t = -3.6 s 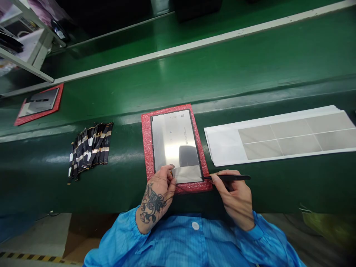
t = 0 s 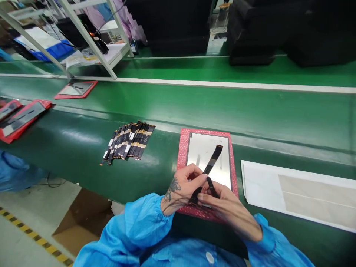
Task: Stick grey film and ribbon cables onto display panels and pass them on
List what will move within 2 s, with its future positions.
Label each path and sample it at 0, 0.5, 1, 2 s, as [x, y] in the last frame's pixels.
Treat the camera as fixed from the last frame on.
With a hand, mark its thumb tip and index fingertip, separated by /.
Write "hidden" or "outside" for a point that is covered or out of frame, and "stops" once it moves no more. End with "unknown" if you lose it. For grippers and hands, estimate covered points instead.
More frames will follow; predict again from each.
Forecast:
black tweezers: [212, 188] [218, 179] [206, 184] [204, 185]
black ribbon cable: [208, 171] [216, 165] [206, 170] [204, 170]
left hand: [212, 175]/[201, 181] [192, 188]/[199, 185] [189, 198]/[193, 197] [193, 206]/[197, 197]
right hand: [194, 194]/[200, 197] [208, 177]/[211, 186] [202, 182]/[203, 190] [202, 182]/[202, 191]

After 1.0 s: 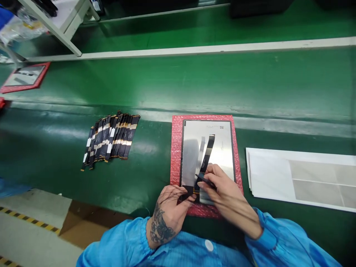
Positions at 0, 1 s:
left hand: [188, 199]/[192, 194] [192, 205]/[197, 194]

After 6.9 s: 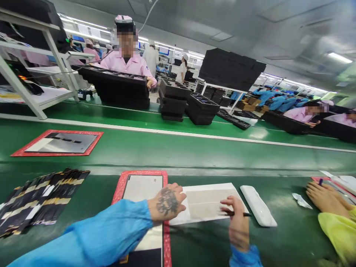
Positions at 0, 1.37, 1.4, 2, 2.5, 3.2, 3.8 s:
black tweezers: [236, 214] [222, 200] [222, 200] [221, 199] [219, 214] [200, 218] [187, 251]
grey film piece: [40, 145] [40, 145] [40, 145] [201, 219] [200, 209] [176, 214] [153, 250]
left hand: [185, 208]/[186, 201] [199, 217]/[206, 195] [199, 217]/[206, 195] [199, 217]/[206, 195] [204, 196]/[206, 199] [143, 217]/[140, 233] [129, 251]/[116, 261]
right hand: [229, 198]/[216, 203] [215, 196]/[219, 200] [214, 196]/[219, 200] [213, 194]/[218, 199] [209, 213]/[212, 213] [189, 215]/[196, 214] [174, 250]/[180, 247]

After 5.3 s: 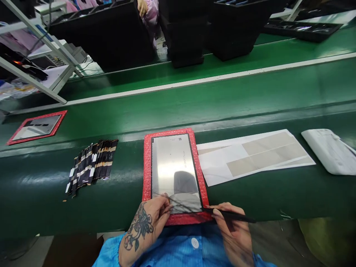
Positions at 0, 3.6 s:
grey film piece: [185, 202] [174, 183]
left hand: [168, 207]/[166, 213] [160, 180]/[168, 173]

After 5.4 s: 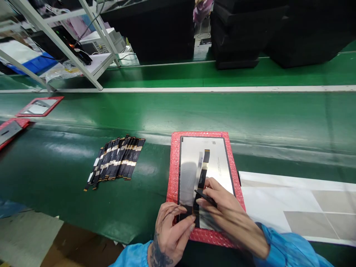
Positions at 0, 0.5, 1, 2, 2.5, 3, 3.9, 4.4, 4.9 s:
black tweezers: hidden [206, 199] [204, 198] hidden hidden hidden outside outside outside
display panel on red bubble wrap: [204, 182] [204, 182] [204, 182] [180, 167] [160, 109] [112, 113] stops
display panel on red bubble wrap: hidden hidden hidden [213, 203] [208, 193] [204, 185] stops
black ribbon cable: [201, 180] [201, 181] [201, 181] [173, 158] [156, 102] [114, 108] stops
grey film piece: [210, 220] [210, 220] [210, 220] [164, 193] [138, 108] [94, 115] stops
grey film piece: hidden hidden hidden hidden hidden [309, 224] [309, 224] [310, 222] [307, 263]
left hand: [186, 221]/[194, 217] [186, 220]/[195, 217] [188, 225]/[197, 212] [145, 172]/[146, 164] [139, 84]/[139, 87] [180, 100]/[181, 99] [293, 224]/[331, 209] [278, 219]/[322, 208] [304, 208]/[323, 212]

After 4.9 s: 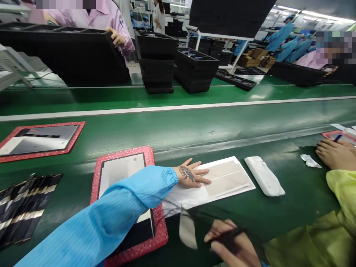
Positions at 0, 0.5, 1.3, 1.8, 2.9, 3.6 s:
black tweezers: [227, 237] [196, 217] [180, 227] [178, 222] stops
grey film piece: [187, 228] [152, 228] [127, 235] [137, 229] stops
left hand: [201, 186]/[210, 184] [140, 197]/[137, 210] [109, 246]/[107, 254] [114, 245]/[111, 264] [117, 244]/[114, 262] [114, 243]/[107, 260]
right hand: [212, 232]/[214, 230] [184, 216]/[189, 214] [161, 235]/[171, 221] [163, 223]/[167, 220] [165, 225]/[169, 221] [164, 226]/[169, 220]

